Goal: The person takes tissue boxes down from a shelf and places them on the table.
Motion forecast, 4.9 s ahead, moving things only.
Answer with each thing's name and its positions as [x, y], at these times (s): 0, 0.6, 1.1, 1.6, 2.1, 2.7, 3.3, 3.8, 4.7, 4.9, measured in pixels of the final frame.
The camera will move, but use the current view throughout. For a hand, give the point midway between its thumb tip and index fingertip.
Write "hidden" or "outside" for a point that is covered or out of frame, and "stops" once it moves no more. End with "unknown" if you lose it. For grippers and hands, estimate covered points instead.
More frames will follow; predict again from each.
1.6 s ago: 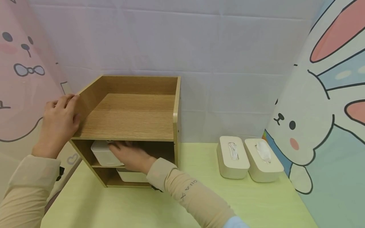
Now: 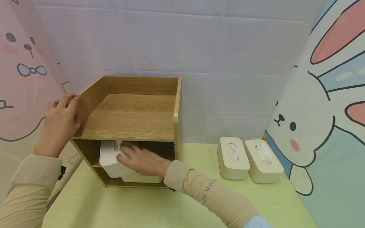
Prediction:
cream tissue box: [117, 158] [122, 161] [127, 163] [129, 169] [136, 174] [152, 181] [164, 191] [180, 195] [202, 196] [205, 191]
right hand: [128, 158] [136, 161] [140, 170] [147, 179] [156, 185] [172, 195] [187, 204] [203, 211] [223, 211] [223, 207]

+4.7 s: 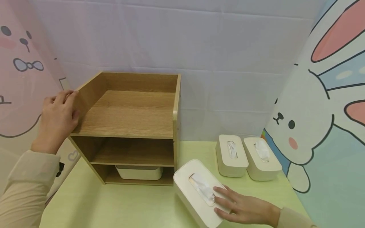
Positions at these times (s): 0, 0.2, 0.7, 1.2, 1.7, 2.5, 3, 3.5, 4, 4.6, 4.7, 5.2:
cream tissue box: [201, 193] [203, 189] [203, 175] [201, 165] [199, 157] [199, 151] stops
right hand: [221, 208] [221, 204] [218, 186] [212, 176] [207, 168] [203, 161] [201, 161] [197, 162] [189, 166] [181, 187] [178, 190] [166, 196]

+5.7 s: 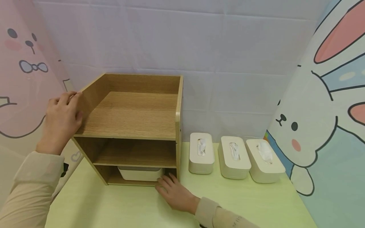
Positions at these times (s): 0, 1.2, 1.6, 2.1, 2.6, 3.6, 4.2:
cream tissue box: [141, 173] [140, 173] [141, 173] [140, 174] [141, 175] [142, 179] [145, 187]
right hand: [158, 189] [151, 175] [151, 174] [152, 175] [152, 175] [156, 181] [160, 191]

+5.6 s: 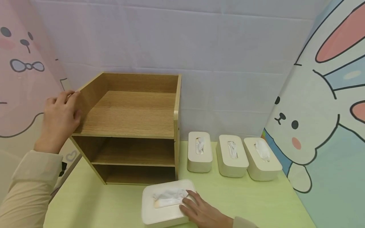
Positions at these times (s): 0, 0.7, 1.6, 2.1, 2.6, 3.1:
cream tissue box: [169, 203] [193, 205] [209, 188] [211, 184] stops
right hand: [182, 219] [206, 214] [222, 198] [222, 194] stops

